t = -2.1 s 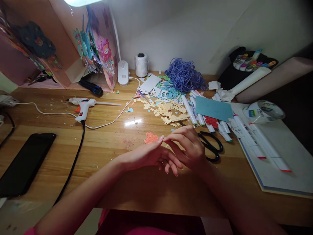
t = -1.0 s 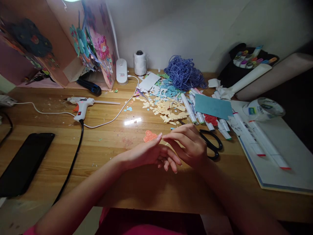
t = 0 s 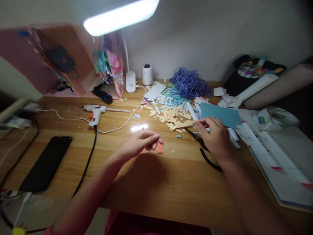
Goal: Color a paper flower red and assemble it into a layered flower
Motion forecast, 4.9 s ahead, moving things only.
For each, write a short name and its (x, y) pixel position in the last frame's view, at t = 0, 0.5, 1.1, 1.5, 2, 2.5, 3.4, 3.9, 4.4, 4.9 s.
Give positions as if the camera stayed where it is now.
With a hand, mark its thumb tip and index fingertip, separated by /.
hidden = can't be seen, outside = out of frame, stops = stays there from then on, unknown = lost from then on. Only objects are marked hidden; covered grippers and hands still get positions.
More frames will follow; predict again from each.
white and orange hot glue gun: (96, 112) (92, 112) (180, 145) (186, 147) (179, 152) (179, 151) (179, 152) (179, 153) (183, 156) (181, 154)
left hand: (157, 135)/(159, 143) (97, 122)/(93, 124) (184, 175)/(178, 172) (156, 148)/(152, 144) (154, 144)/(151, 143) (151, 141)/(151, 143) stops
right hand: (197, 122)/(196, 123) (198, 122)/(195, 122) (175, 152)/(166, 151) (179, 152)/(173, 155) (176, 159)/(178, 174) (176, 159)/(181, 174) (177, 160)/(185, 178) (176, 161)/(183, 176) (177, 162)/(177, 167) (178, 161)/(175, 166)

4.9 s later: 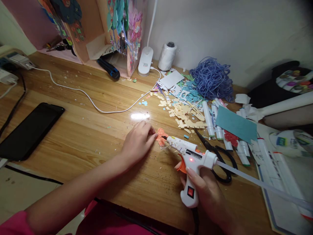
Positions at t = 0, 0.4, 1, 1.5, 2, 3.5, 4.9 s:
white and orange hot glue gun: (193, 160) (194, 160) (192, 161) (193, 160) (196, 162) (201, 166) (90, 83)
left hand: (156, 135)/(154, 136) (156, 135)/(154, 136) (156, 134)/(154, 136) (156, 134)/(154, 136) (155, 134)/(154, 136) (155, 134)/(154, 136) (87, 95)/(83, 94)
right hand: (186, 166)/(177, 168) (186, 164)/(180, 172) (185, 167)/(178, 169) (185, 163)/(180, 173) (186, 165)/(180, 168) (187, 170)/(180, 174) unknown

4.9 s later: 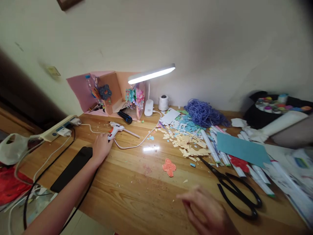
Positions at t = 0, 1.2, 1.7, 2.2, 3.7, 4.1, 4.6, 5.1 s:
small blue paper piece: (193, 165) (188, 164) (170, 166) stops
left hand: (113, 138)/(110, 137) (165, 160)/(164, 161) (166, 161)/(164, 162) stops

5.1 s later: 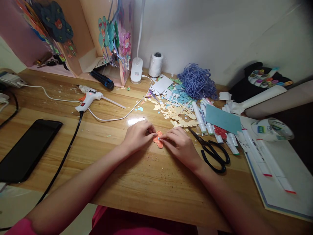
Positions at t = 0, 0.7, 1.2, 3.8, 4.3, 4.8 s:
left hand: (157, 134)/(154, 135) (157, 134)/(154, 135) (153, 129)/(152, 134) unknown
right hand: (163, 139)/(160, 141) (162, 139)/(162, 141) (171, 133)/(168, 134) (183, 125)/(183, 120) (180, 127)/(178, 124) (179, 127)/(177, 124)

